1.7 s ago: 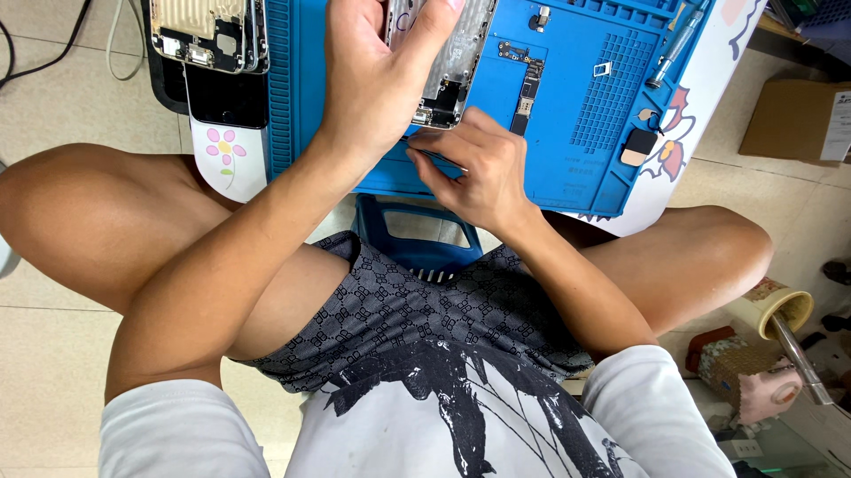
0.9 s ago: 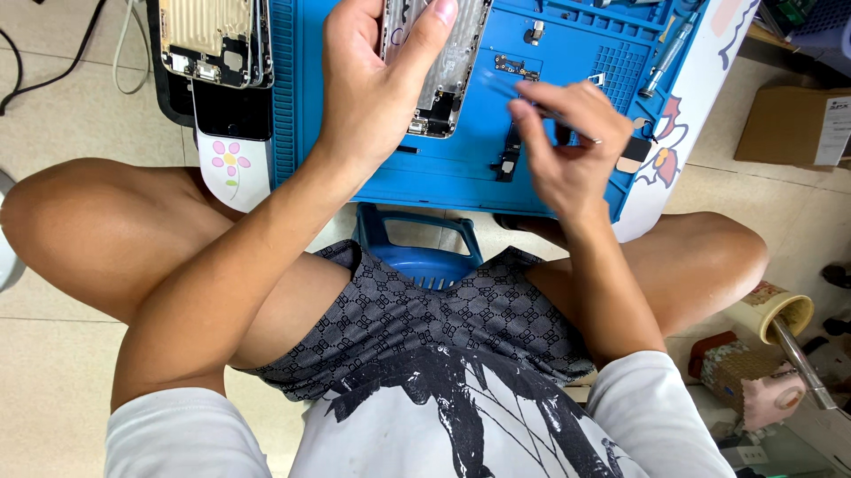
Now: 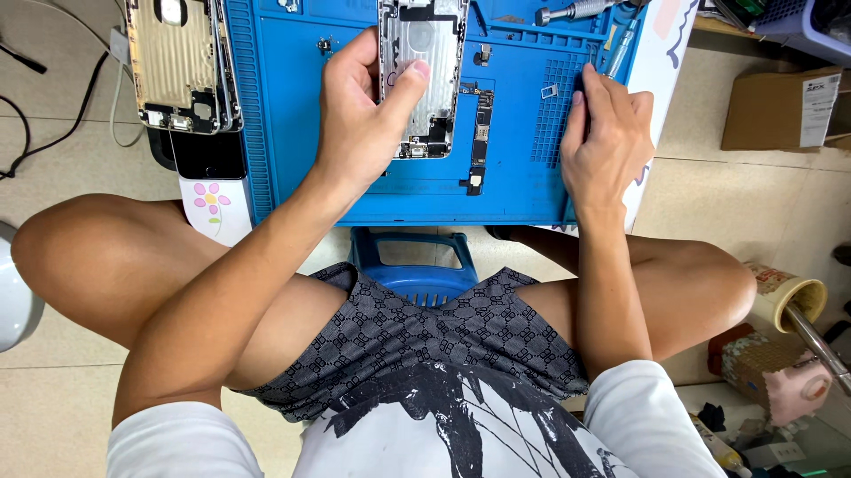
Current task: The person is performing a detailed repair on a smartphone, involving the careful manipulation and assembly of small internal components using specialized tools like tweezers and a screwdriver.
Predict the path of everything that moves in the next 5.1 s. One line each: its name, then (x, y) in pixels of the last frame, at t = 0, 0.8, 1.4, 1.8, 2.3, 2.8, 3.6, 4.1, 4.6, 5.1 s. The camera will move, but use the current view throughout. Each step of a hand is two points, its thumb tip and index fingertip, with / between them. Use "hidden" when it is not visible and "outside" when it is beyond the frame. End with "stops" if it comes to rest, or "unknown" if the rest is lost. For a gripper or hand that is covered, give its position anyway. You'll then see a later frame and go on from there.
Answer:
silver phone housing: (422, 73) (416, 64) stops
blue precision screwdriver: (621, 49) (621, 49) (633, 50) (641, 46) (640, 46) (641, 45) (648, 45) (642, 45) stops
right hand: (584, 89)/(587, 65) (611, 79)/(624, 67) (623, 74)/(617, 80) (646, 72)/(637, 64) (647, 53)/(645, 58) (653, 52)/(652, 49) (650, 50)/(652, 44) (644, 52)/(645, 44) (648, 52)/(642, 44) (635, 53)/(647, 42)

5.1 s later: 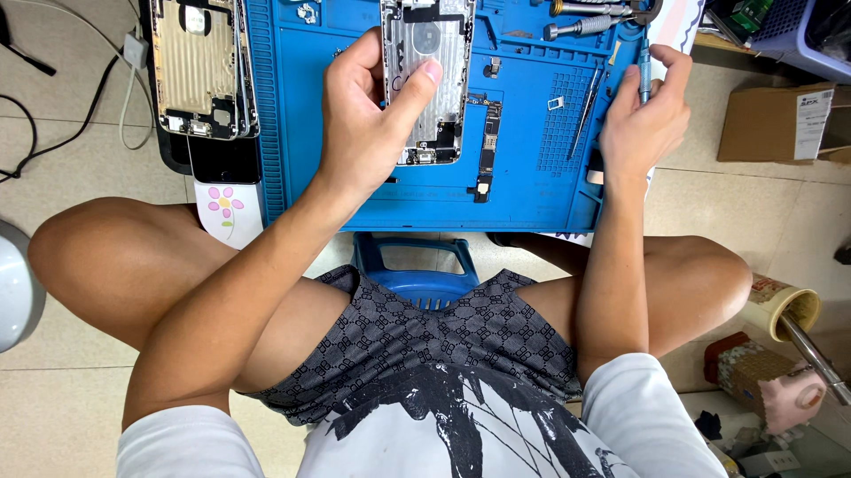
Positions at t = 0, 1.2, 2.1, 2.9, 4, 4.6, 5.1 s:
silver phone housing: (428, 77) (435, 78) (478, 97) (423, 87) (422, 110) (415, 130) (406, 125)
blue precision screwdriver: (644, 65) (671, 63) (534, 154) (596, 139) (508, 141) (510, 139) (560, 121)
left hand: (433, 64)/(437, 46) (436, 75)/(442, 41) (469, 115)/(484, 88) (381, 38)/(476, 33) (409, 126)/(369, 52) (405, 181)/(384, 89) (403, 174)/(386, 95)
right hand: (639, 68)/(650, 57) (653, 77)/(667, 57) (497, 150)/(498, 170) (638, 125)/(575, 126) (481, 137)/(480, 162) (488, 139)/(482, 159) (541, 114)/(510, 112)

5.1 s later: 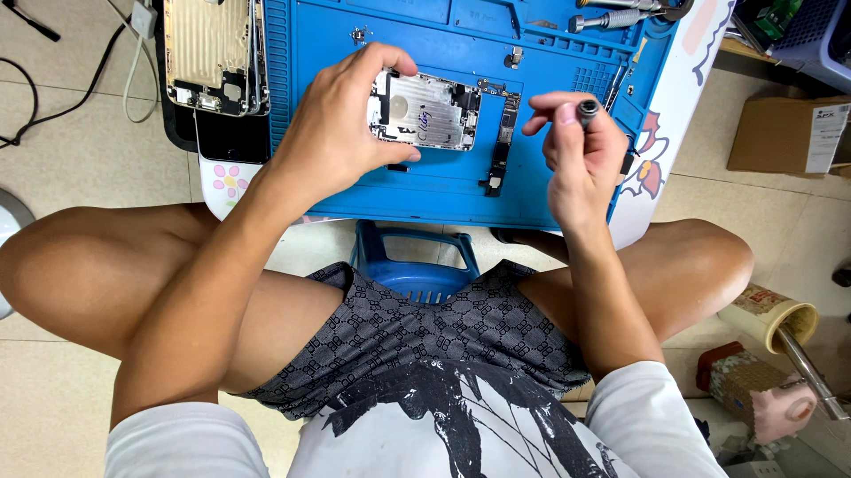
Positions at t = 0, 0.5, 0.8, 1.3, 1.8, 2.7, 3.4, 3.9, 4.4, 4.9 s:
silver phone housing: (424, 112) (418, 114) (419, 118) (415, 120) (416, 128) (417, 124) stops
blue precision screwdriver: (585, 116) (615, 132) (603, 136) (565, 121) (536, 125) (524, 130) (518, 132) stops
left hand: (417, 162)/(406, 78) (409, 162)/(408, 80) (405, 166)/(410, 82) (384, 159)/(384, 77) (388, 169)/(382, 93) (393, 157)/(383, 86) (394, 161)/(384, 170) (397, 162)/(384, 168) (371, 158)/(366, 153) (367, 149)/(369, 155)
right hand: (567, 107)/(533, 104) (637, 110)/(592, 98) (646, 119)/(597, 93) (588, 111)/(576, 117) (546, 116)/(541, 127) (533, 121)/(528, 129) (527, 124)/(524, 129) stops

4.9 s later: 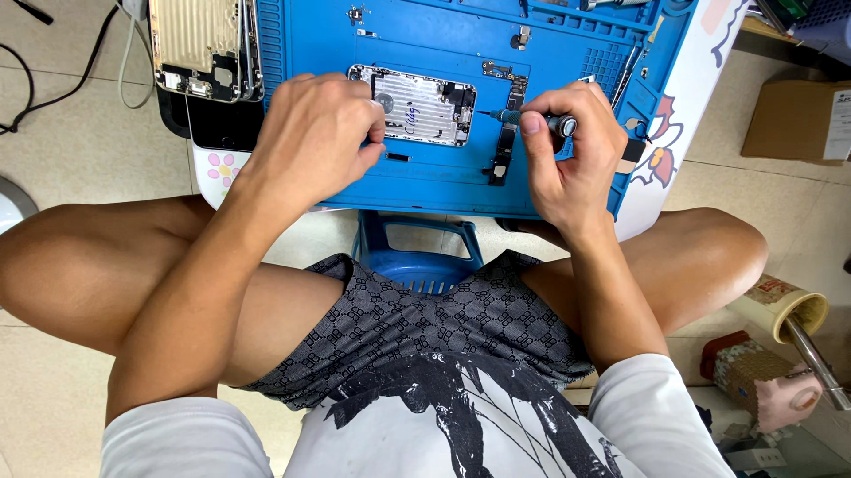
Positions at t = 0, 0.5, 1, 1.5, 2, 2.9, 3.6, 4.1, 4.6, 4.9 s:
blue precision screwdriver: (523, 119) (520, 119) (519, 118) (531, 113) (509, 119) (504, 126) (503, 128) (502, 129) (498, 131) (477, 130)
left hand: (366, 136)/(369, 141) (369, 144)/(369, 148) (358, 134)/(364, 142) (391, 124)/(382, 121) (434, 143)/(438, 101) (432, 128)/(436, 112) (434, 128)/(432, 125) stops
right hand: (531, 110)/(527, 116) (526, 111)/(526, 115) (526, 110)/(525, 115) (540, 104)/(537, 105) (513, 112)/(516, 117) (509, 115)/(512, 123) (503, 121)/(512, 113) (487, 112)/(491, 110) (481, 123)/(504, 118) (489, 117)/(490, 112)

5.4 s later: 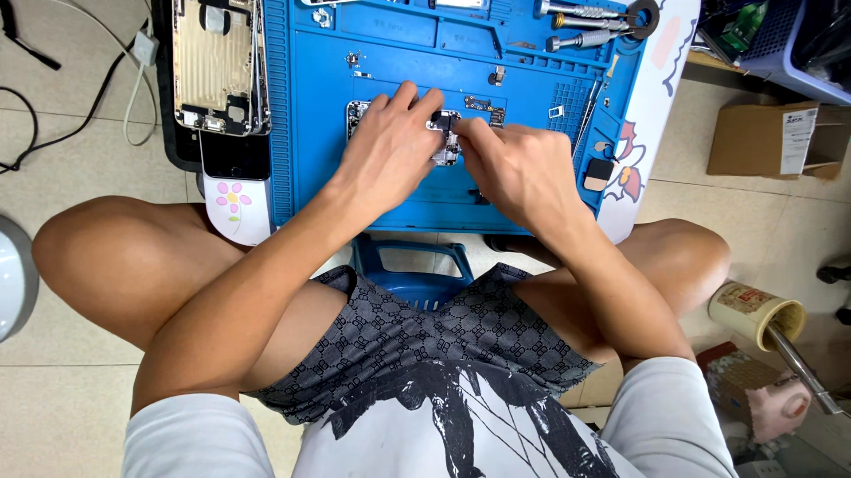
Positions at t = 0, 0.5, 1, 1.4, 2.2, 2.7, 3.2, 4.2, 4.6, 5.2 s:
blue precision screwdriver: (457, 149) (455, 147) (454, 149) (458, 148) (466, 146) (463, 151) (465, 151) (469, 152) (483, 151) (461, 152)
right hand: (464, 138)/(470, 136) (462, 145)/(461, 133) (471, 144)/(463, 139) (470, 142)/(468, 136) (463, 150)/(477, 144) (459, 155)/(475, 146) (472, 152)/(464, 151) (464, 153)/(488, 153) (463, 148)/(512, 158) (470, 157)/(482, 157)

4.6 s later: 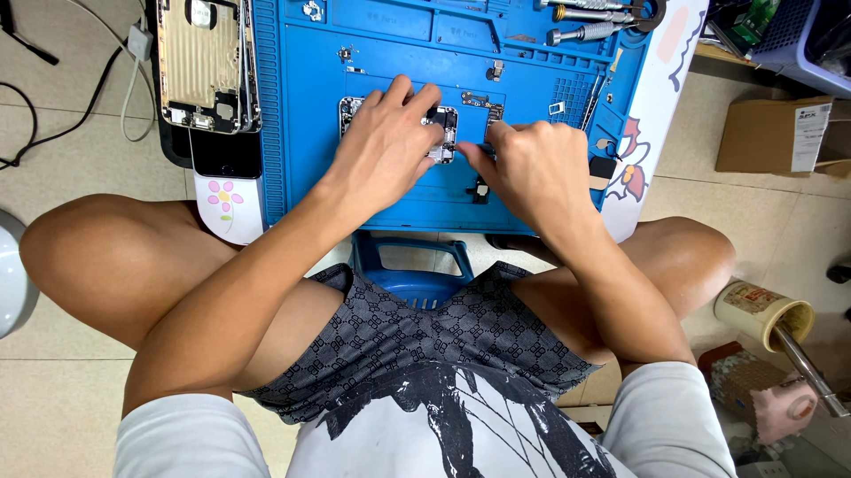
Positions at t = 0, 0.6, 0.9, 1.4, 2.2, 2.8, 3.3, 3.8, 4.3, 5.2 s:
blue precision screwdriver: (481, 149) (458, 150) (454, 148) (458, 151) (455, 144) (459, 144) (477, 151) (481, 149) (481, 149) hidden
right hand: (460, 145)/(511, 156) (468, 155)/(480, 156) (464, 151)/(463, 145) (448, 157)/(477, 147) (464, 145)/(460, 135) (464, 143)/(466, 136) (465, 150)/(471, 134) (472, 143)/(473, 132) (474, 141)/(472, 129) (462, 141)/(463, 148)

